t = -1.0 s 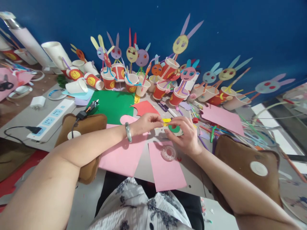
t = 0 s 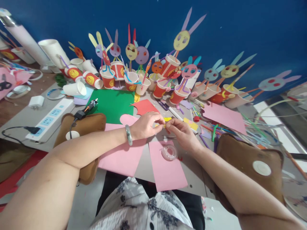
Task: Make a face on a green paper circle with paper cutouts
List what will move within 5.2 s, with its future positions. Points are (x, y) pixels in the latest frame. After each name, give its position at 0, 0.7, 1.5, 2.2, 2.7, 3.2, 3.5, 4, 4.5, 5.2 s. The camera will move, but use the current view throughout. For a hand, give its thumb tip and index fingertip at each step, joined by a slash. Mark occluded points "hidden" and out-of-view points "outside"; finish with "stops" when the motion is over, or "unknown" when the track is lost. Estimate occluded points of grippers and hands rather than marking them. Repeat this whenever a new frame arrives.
left hand: (163, 126)/(163, 126) (164, 124)/(162, 125) (164, 125)/(159, 127) (164, 128)/(162, 127) (161, 127)/(161, 128) (168, 124)/(163, 132) (166, 125)/(160, 129) stops
right hand: (166, 124)/(167, 128) (163, 125)/(166, 128) (163, 127)/(164, 129) (163, 127)/(166, 130) (163, 128)/(167, 131) (167, 130)/(166, 133) (166, 130)/(164, 129) (163, 126)/(165, 129) stops

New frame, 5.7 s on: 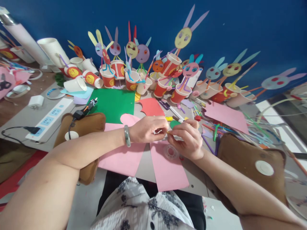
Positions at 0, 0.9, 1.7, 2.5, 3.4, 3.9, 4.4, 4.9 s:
yellow glue pen: (168, 119) (168, 119) (168, 119) (168, 119) (168, 119) (168, 119) (164, 119) (161, 120)
small yellow paper cutout: (166, 135) (166, 136) (167, 134) (167, 135) (168, 131) (182, 121) (169, 123) (159, 125)
left hand: (165, 134)/(161, 135) (165, 135)/(161, 138) (166, 133)/(164, 135) (167, 134)/(163, 134) (173, 132)/(161, 134) (163, 121)/(158, 124) (152, 123)/(161, 114) (152, 124)/(163, 119)
right hand: (169, 131)/(170, 134) (168, 135)/(167, 136) (169, 132)/(169, 135) (169, 136)/(170, 139) (172, 131)/(171, 137) (183, 121)/(184, 124) (169, 120)/(171, 123) (162, 124)/(163, 125)

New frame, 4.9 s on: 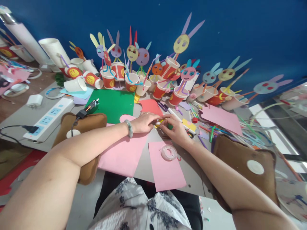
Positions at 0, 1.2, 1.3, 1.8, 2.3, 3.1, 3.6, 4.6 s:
yellow glue pen: (160, 121) hidden hidden (165, 116) stops
left hand: (150, 124)/(162, 120) (162, 126)/(162, 125) (162, 126)/(162, 125) (162, 127)/(162, 125) (162, 127)/(163, 126) (160, 126)/(162, 126) (160, 127)/(161, 126) (155, 125)/(161, 126)

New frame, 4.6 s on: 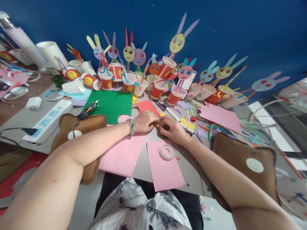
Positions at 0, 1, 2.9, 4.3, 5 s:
small yellow paper cutout: (158, 125) (176, 119) (172, 124) (166, 128) (166, 130)
left hand: (153, 125)/(159, 125) (153, 125)/(160, 125) (159, 129)/(158, 126) (160, 145)/(163, 135) (160, 147)/(163, 136)
right hand: (160, 127)/(162, 129) (175, 119)/(179, 121) (171, 123)/(176, 126) (166, 128)/(171, 130) (164, 129)/(169, 130)

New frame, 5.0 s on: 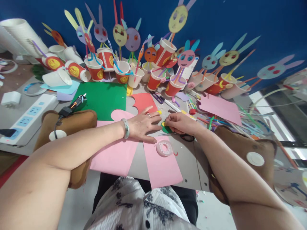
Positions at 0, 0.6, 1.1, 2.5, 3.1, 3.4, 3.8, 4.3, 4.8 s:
left hand: (158, 143)/(160, 130) (157, 143)/(161, 131) (156, 142)/(162, 133) (158, 128)/(160, 120) (150, 115)/(150, 115) (149, 113)/(150, 114) (149, 117)/(151, 118) (151, 118)/(151, 118) (154, 119)/(152, 120)
right hand: (161, 124)/(167, 125) (161, 124)/(167, 125) (165, 125)/(169, 122) (165, 126)/(164, 126) (158, 122)/(156, 123) (153, 122)/(152, 123) (153, 119)/(153, 121) (155, 117)/(157, 120) (154, 118)/(156, 120)

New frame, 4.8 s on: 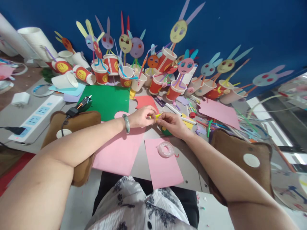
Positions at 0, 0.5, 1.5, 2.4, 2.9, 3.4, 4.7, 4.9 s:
yellow glue pen: (157, 116) (157, 116) (157, 116) (157, 115) (161, 114) (162, 114) (167, 113) (167, 114)
small yellow paper cutout: (157, 119) (157, 120) (157, 118) (149, 106) (152, 110) stops
left hand: (156, 121)/(154, 122) (156, 120)/(154, 121) (157, 117)/(154, 120) (149, 106)/(146, 110) (151, 109)/(148, 114) (153, 110)/(149, 115) (156, 110)/(153, 113) (156, 110)/(152, 114)
right hand: (156, 120)/(158, 122) (156, 120)/(159, 121) (161, 120)/(160, 121) (159, 118)/(159, 116) (162, 117)/(161, 113) (162, 118)/(162, 114) (166, 115)/(166, 113) (166, 116)/(166, 114)

